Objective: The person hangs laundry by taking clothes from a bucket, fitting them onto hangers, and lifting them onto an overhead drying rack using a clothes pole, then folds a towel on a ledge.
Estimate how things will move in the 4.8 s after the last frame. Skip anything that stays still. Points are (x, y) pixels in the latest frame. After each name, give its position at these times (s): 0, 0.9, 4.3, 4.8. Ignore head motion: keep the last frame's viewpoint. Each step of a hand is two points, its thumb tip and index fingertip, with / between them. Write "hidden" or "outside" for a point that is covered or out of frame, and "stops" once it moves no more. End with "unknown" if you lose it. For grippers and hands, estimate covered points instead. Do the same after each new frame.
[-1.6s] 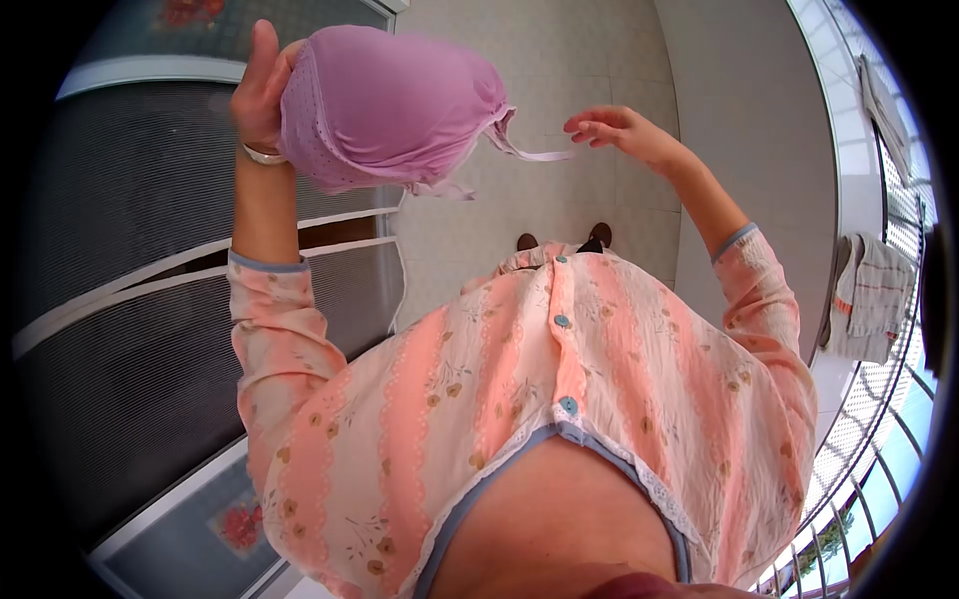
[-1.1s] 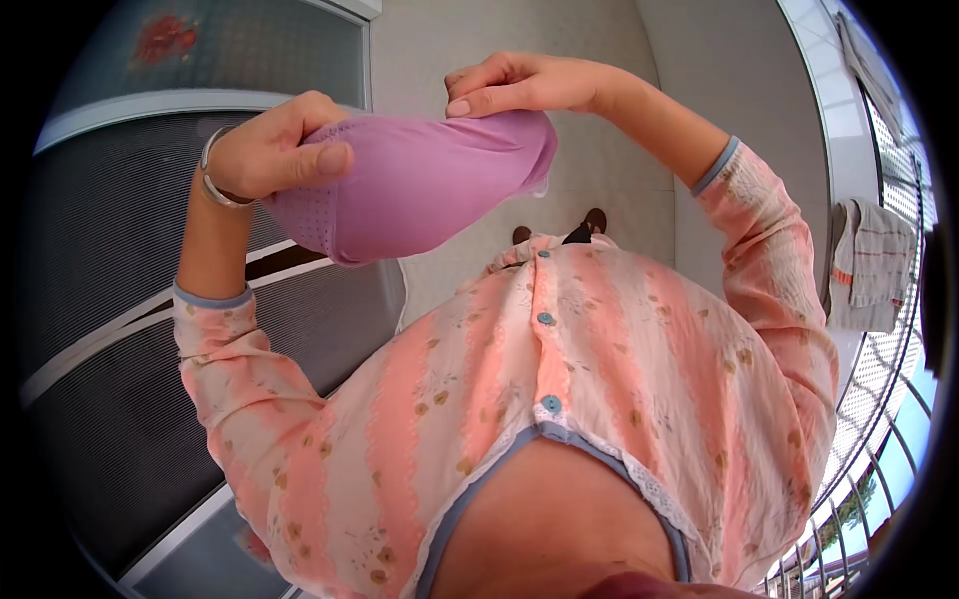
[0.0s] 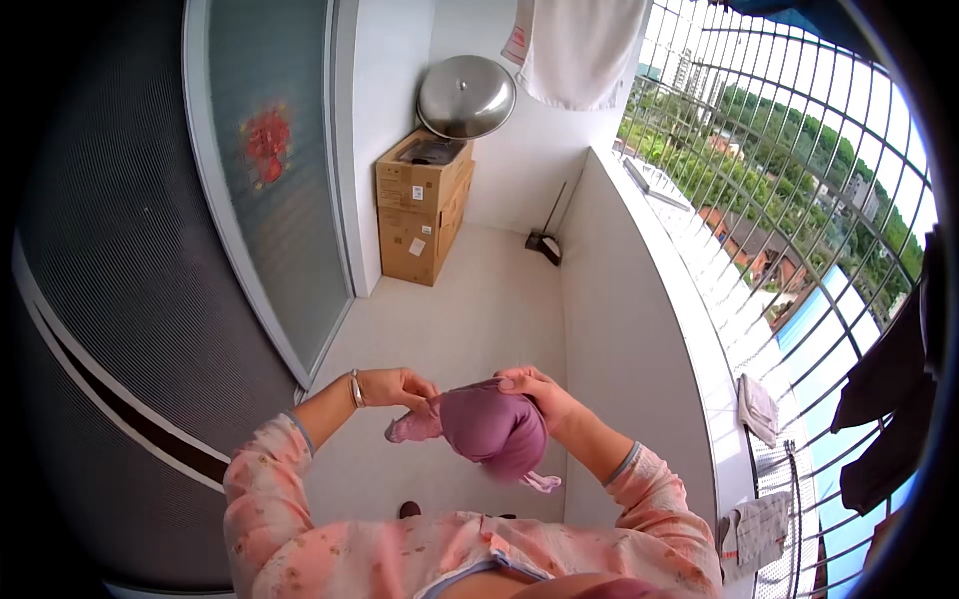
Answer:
pink bra: (491, 427) (543, 326) hidden hidden
left hand: (431, 408)/(435, 412) (504, 311)/(499, 330) unknown
right hand: (501, 385)/(503, 395) (568, 294)/(558, 300) unknown

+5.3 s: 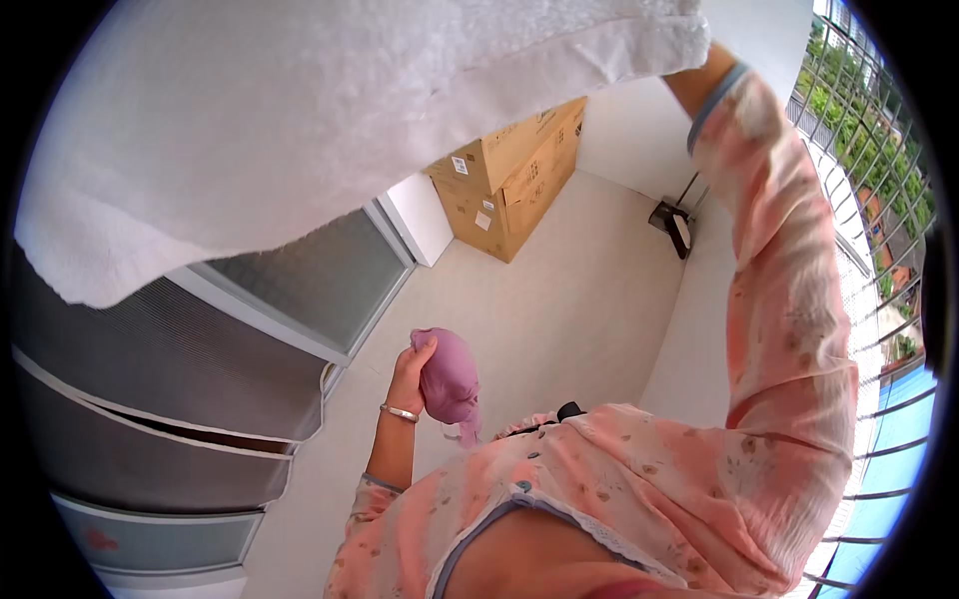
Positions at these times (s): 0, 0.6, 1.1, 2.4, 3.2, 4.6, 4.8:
pink bra: (448, 377) (474, 405) (616, 348) (712, 364) (726, 427) (688, 382) (718, 409)
metal wire hanger: hidden (567, 311) (658, 234) (811, 273) (896, 288) (762, 353) (783, 366)
left hand: (430, 337)/(444, 340) (489, 379)/(487, 379) (610, 320)/(596, 327) (650, 370)/(663, 351) (612, 392)/(615, 383) (695, 252)/(700, 246) (725, 243)/(718, 232)
right hand: outside (550, 315)/(544, 329) (707, 194)/(691, 188) (848, 270)/(812, 335) (923, 319)/(888, 386) (811, 362)/(787, 376) (829, 375)/(804, 380)

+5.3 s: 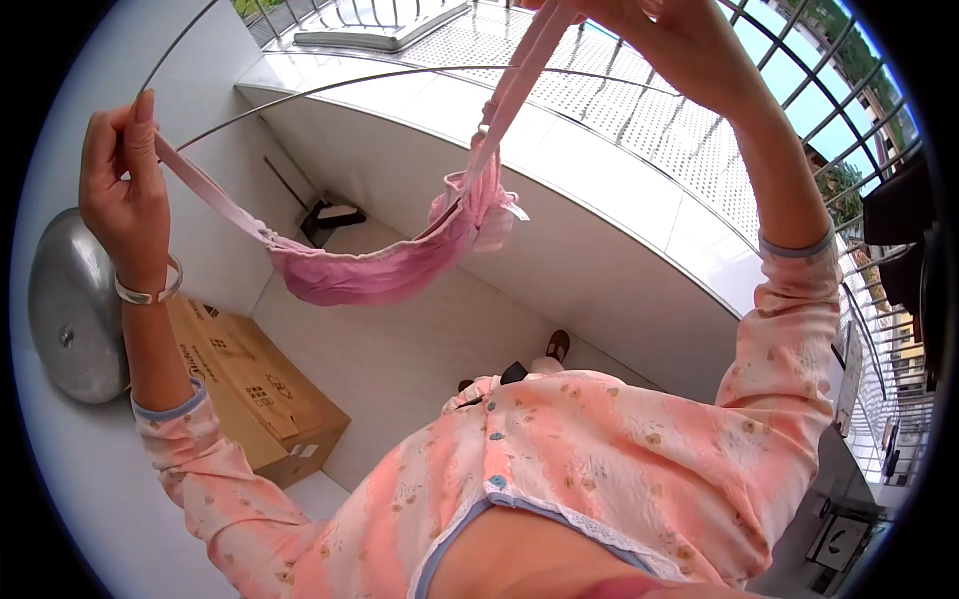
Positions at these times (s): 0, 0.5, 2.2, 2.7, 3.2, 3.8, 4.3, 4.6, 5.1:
pink bra: (393, 270) (637, 122) (765, 27) (769, 23) (774, 17) (774, 17) (774, 17) hidden hidden
metal wire hanger: (412, 30) outside hidden hidden hidden hidden hidden hidden hidden
right hand: outside (867, 83)/(843, 66) (804, 279)/(812, 266) unknown

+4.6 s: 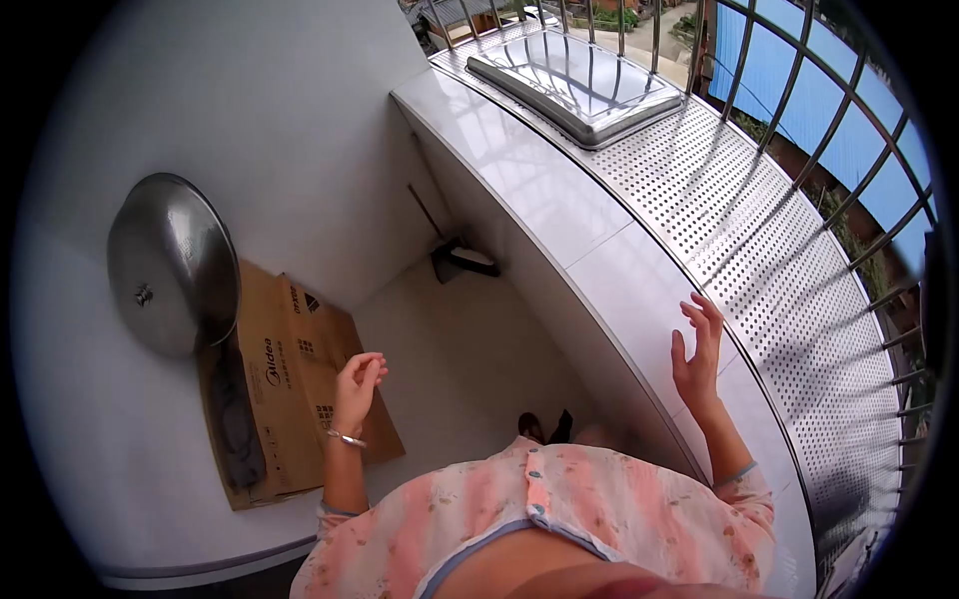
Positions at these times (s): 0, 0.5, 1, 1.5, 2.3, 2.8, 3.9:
left hand: (376, 360)/(381, 356) (416, 194)/(419, 189) (446, 104)/(444, 98) (445, 100)/(452, 97) (449, 101)/(455, 100) (445, 104)/(453, 98) (449, 97)/(452, 87)
right hand: (682, 332)/(687, 305) (673, 232)/(675, 208) (678, 210)/(688, 198) (681, 213)/(695, 212) (683, 217)/(701, 216) (680, 215)/(701, 218) (678, 207)/(688, 188)

